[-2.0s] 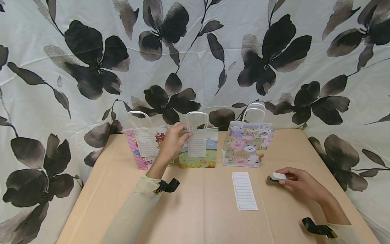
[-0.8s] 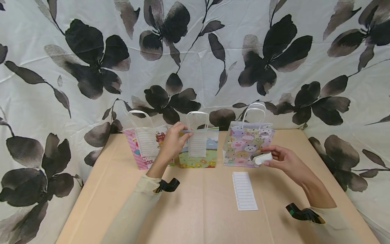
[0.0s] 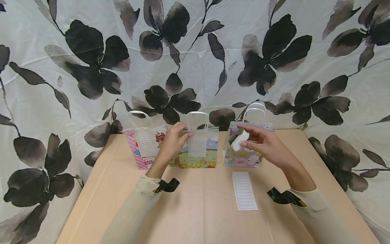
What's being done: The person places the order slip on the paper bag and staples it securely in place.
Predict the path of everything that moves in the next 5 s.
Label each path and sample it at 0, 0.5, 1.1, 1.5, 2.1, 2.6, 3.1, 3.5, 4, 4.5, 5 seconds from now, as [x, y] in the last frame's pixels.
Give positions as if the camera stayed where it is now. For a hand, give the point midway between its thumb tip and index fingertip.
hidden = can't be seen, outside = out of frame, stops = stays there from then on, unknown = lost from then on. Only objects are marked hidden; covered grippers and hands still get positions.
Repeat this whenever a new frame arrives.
small white stapler: [239, 139] [226, 122] [214, 109] [203, 114] [198, 124] [197, 125] [198, 125] [200, 130] stops
right hand: [240, 135] [227, 117] [213, 103] [203, 109] [196, 119] [194, 119] [195, 119] [200, 119] [196, 131] [195, 129] [196, 133]

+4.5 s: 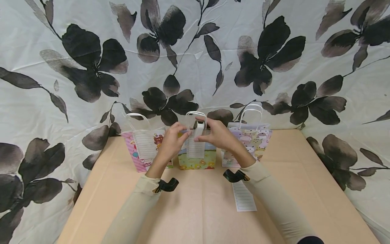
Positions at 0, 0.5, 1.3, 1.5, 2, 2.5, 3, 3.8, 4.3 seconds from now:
small white stapler: [199, 130] [199, 130] [199, 130] [198, 130] [199, 131] [198, 130] [198, 130] [201, 127] [207, 121]
right hand: [194, 129] [194, 132] [193, 130] [193, 131] [194, 132] [194, 133] [194, 131] [194, 126] [203, 121]

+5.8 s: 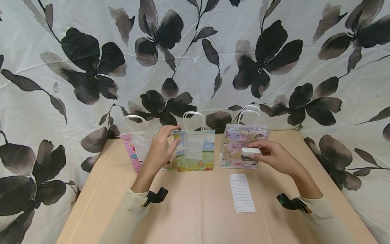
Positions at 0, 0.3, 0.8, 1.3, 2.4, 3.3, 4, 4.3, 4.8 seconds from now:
small white stapler: [251, 153] [258, 161] [272, 174] [278, 180] stops
white lined order slip: [242, 192] [242, 192] [242, 192] [242, 192] [242, 192] [242, 193] [245, 162] [242, 155] [243, 153]
left hand: [178, 134] [176, 139] [182, 150] [204, 165] [229, 177] [233, 178] [234, 154] [236, 147] [237, 143]
right hand: [249, 154] [256, 161] [271, 174] [277, 181] [268, 136] [254, 129] [252, 134] [252, 134] [249, 137]

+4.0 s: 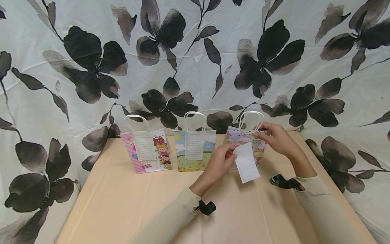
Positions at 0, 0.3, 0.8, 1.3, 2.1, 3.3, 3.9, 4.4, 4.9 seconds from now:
small white stapler: [280, 182] [280, 182] [280, 182] [280, 182] [280, 182] [280, 182] [280, 182] [279, 179] [284, 157]
white lined order slip: [246, 163] [244, 154] [244, 152] [244, 149] stops
left hand: [235, 154] [238, 147] [238, 143] [235, 136] [240, 136] stops
right hand: [254, 135] [253, 134] [250, 138] [252, 138] [252, 138] [281, 174] [282, 182] [280, 179] [284, 158]

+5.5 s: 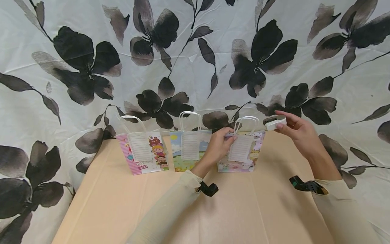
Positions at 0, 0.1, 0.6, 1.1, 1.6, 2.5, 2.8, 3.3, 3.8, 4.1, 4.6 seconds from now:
small white stapler: [275, 123] [271, 121] [252, 120] [247, 126] [245, 128] stops
right hand: [277, 120] [273, 116] [251, 114] [245, 120] [243, 122] [243, 122] [242, 122] [240, 125] [249, 124] [241, 132] [242, 134]

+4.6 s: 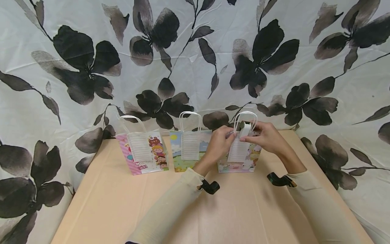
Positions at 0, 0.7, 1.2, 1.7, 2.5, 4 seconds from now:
small white stapler: [245, 130] [245, 130] [245, 130] [246, 131] [254, 123] [275, 174]
right hand: [242, 135] [242, 134] [242, 134] [244, 135] [250, 124] [274, 175]

